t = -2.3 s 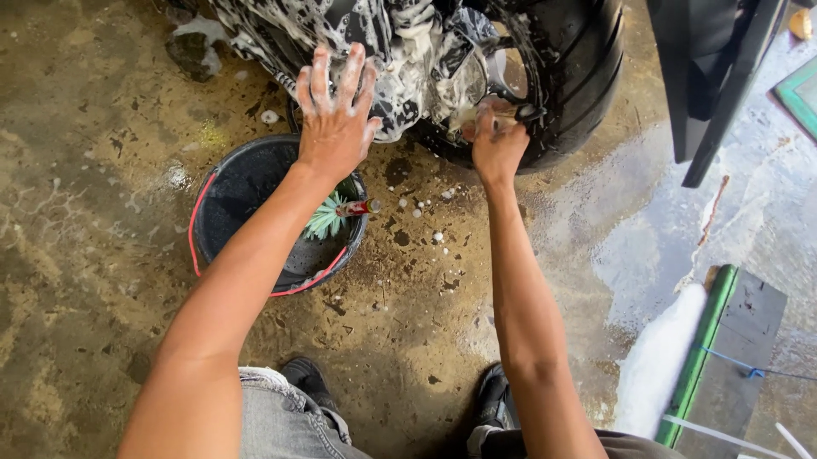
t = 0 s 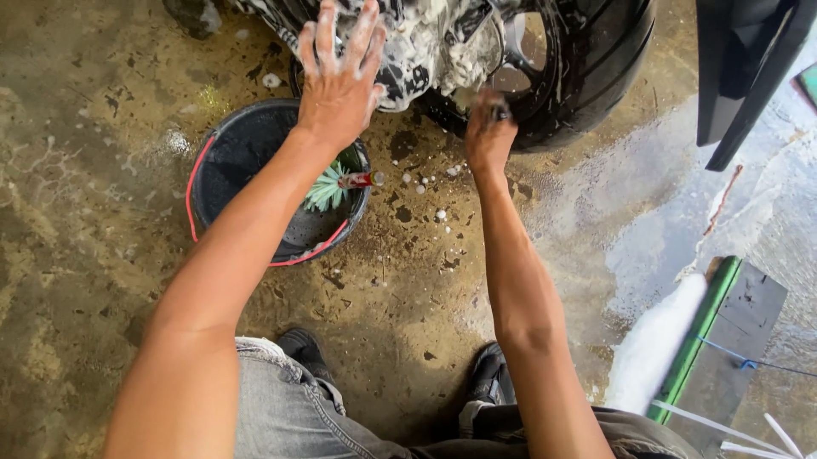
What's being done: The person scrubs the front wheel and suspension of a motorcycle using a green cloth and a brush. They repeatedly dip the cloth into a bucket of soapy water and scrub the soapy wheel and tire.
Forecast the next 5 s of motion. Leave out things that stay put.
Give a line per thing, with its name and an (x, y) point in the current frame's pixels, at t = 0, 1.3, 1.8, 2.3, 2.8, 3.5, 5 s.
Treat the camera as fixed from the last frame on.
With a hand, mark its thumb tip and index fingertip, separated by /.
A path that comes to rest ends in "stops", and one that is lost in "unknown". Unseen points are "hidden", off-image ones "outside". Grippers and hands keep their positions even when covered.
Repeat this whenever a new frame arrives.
small wooden-handled paintbrush: (485, 106) (486, 115) (487, 115) (493, 118) (459, 117) (451, 107) (460, 104)
left hand: (379, 80)/(379, 24) (382, 104)/(377, 36) (372, 99)/(407, 59) (351, 101)/(402, 56) (355, 95)/(403, 53) (368, 96)/(403, 55) (375, 109)/(381, 65)
right hand: (498, 100)/(488, 83) (489, 105)/(490, 107) (494, 109)/(490, 93) (485, 104)/(480, 98) (455, 108)/(452, 101) (443, 94)/(449, 78) (448, 100)/(447, 94)

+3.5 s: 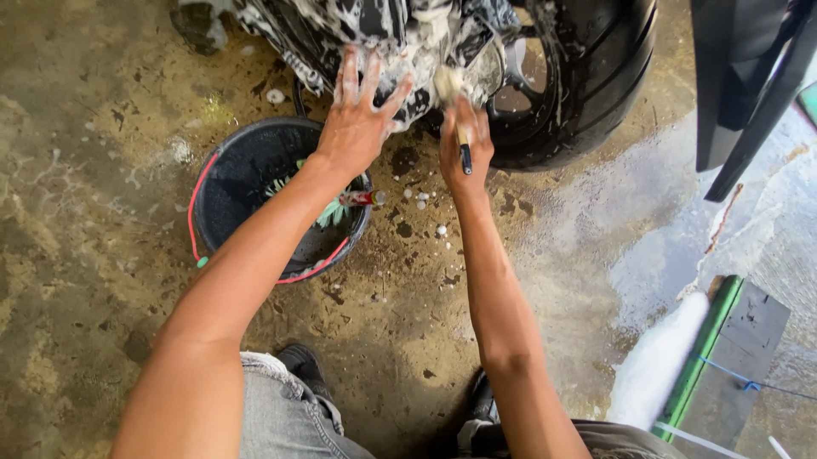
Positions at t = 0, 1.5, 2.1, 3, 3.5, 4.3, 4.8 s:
small wooden-handled paintbrush: (458, 122) (468, 120) (445, 100) (356, 131) (305, 183) (326, 168) hidden
long green bristle brush with red handle: (327, 205) (327, 205) (327, 205) (322, 217) (336, 202) (466, 108) (488, 126)
left hand: (377, 110)/(412, 70) (383, 123)/(390, 80) (378, 111)/(380, 74) (322, 163)/(331, 152) (272, 205)/(272, 174) (291, 191)/(296, 169) (378, 138)/(384, 132)
right hand: (451, 110)/(458, 93) (456, 115)/(455, 109) (437, 95)/(428, 108) (369, 223)/(376, 196) (399, 192)/(412, 181) (566, 133)/(567, 120) (566, 166)/(589, 168)

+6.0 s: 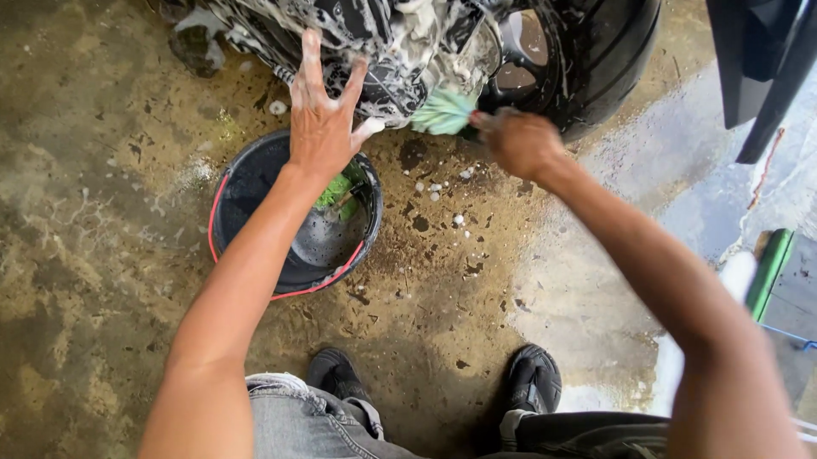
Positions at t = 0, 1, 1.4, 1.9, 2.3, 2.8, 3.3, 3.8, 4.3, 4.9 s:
long green bristle brush with red handle: (449, 113) (420, 106) (448, 132) (422, 120) (424, 116) (463, 107) (471, 117) (417, 113) (425, 106) (429, 99)
left hand: (378, 116)/(363, 53) (355, 122)/(361, 53) (350, 123)/(360, 50) (353, 122)/(355, 54) (355, 120)/(355, 53) (350, 122)/(357, 48) (349, 121)/(356, 46) (321, 129)/(355, 50) (331, 127)/(345, 43) (339, 130)/(344, 40)
right hand: (495, 126)/(481, 118) (444, 118)/(457, 144) (489, 162)/(499, 184) (450, 130)/(447, 135) (459, 120)/(462, 133) (505, 99)/(536, 118) (524, 145)/(529, 139) (444, 129)/(437, 128) (468, 104)/(474, 109) (471, 100)/(470, 104)

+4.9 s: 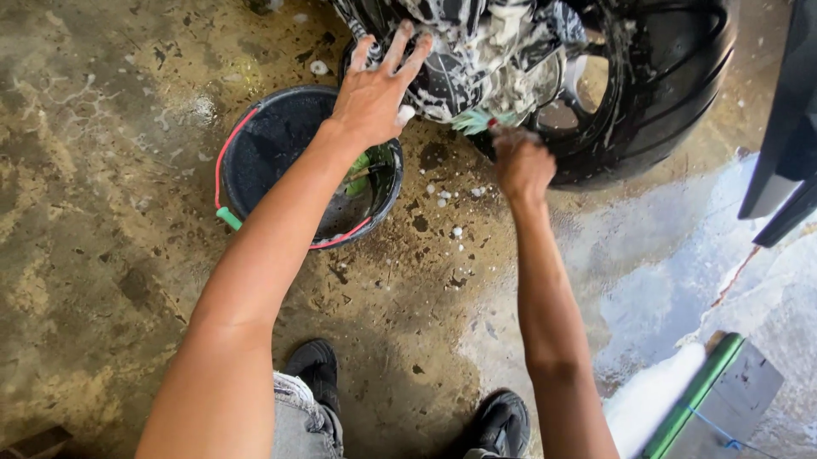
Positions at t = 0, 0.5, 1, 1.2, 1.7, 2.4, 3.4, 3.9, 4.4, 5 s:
long green bristle brush with red handle: (477, 121) (534, 132) (534, 148) (519, 130) (555, 135) (625, 153) (589, 101) (565, 20) (596, 18) (560, 2)
left hand: (387, 118)/(427, 38) (394, 114)/(428, 35) (399, 112)/(424, 32) (395, 114)/(427, 34) (399, 113)/(427, 33) (422, 108)/(445, 41) (410, 115)/(451, 51) (403, 118)/(448, 50) stops
right hand: (513, 135)/(511, 139) (578, 153)/(575, 160) (583, 182)/(575, 196) (549, 150)/(541, 158) (603, 149)/(598, 151) (686, 245)/(689, 242) (612, 181)/(621, 165) (618, 27)/(610, 27) (654, 42)/(668, 35) (591, 32)/(597, 26)

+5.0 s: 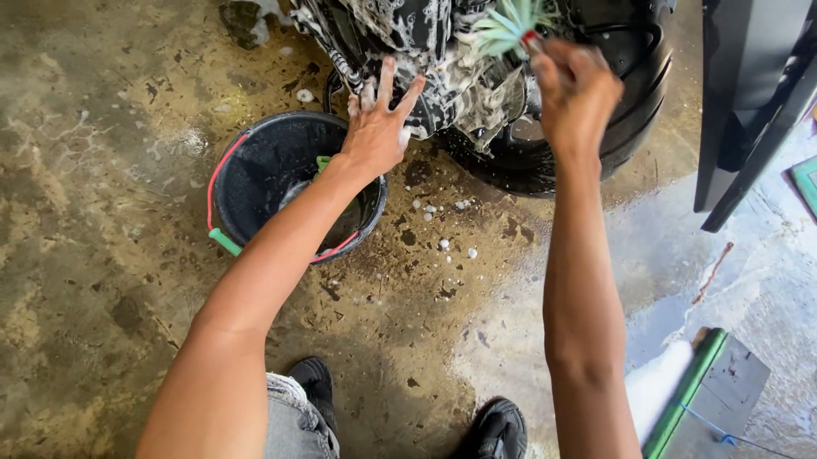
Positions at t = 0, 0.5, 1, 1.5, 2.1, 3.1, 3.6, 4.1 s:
long green bristle brush with red handle: (516, 28) (519, 32) (504, 6) (531, 42) (547, 34) (531, 8) (645, 19) (525, 4)
left hand: (382, 136)/(422, 73) (386, 133)/(424, 71) (378, 132)/(421, 72) (383, 132)/(424, 70) (380, 129)/(424, 66) (385, 131)/(423, 68) (388, 125)/(415, 64) (388, 97)/(390, 60)
right hand: (545, 52)/(551, 47) (568, 76)/(566, 54) (549, 37)/(542, 24) (570, 50)/(581, 60) (622, 34)/(613, 10) outside (671, 154)/(695, 148) (523, 42)/(525, 26)

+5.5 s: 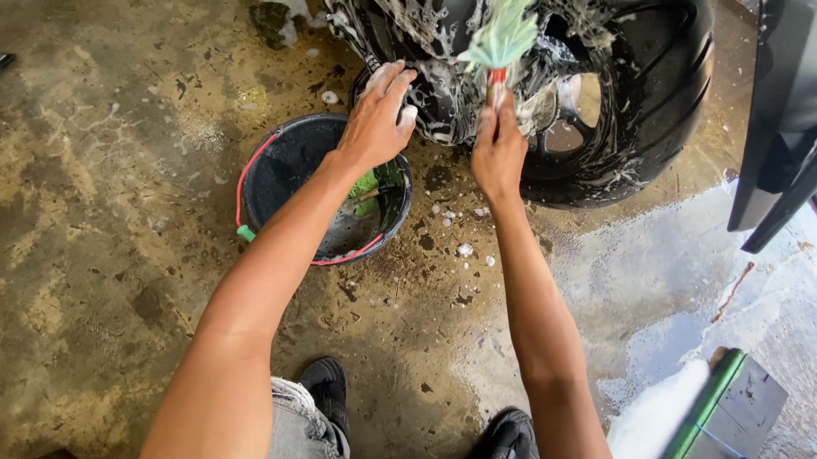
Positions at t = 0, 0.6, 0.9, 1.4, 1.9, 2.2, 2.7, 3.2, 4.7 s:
long green bristle brush with red handle: (503, 41) (495, 98) (502, 39) (500, 72) (483, 135) (482, 104) (487, 124) (416, 61) (412, 74)
left hand: (406, 115)/(413, 71) (404, 117)/(411, 73) (406, 121)/(412, 72) (406, 124)/(413, 74) (406, 122)/(413, 77) (405, 123)/(414, 79) (398, 108)/(393, 64) (392, 106)/(391, 49) (388, 123)/(394, 49)
right hand: (491, 114)/(505, 88) (491, 177)/(495, 155) (486, 108)/(490, 91) (487, 136)/(493, 118) (476, 219)/(474, 212) (466, 183)/(464, 177) (515, 208)/(532, 186) (471, 119)/(480, 110) (452, 153)/(461, 127)

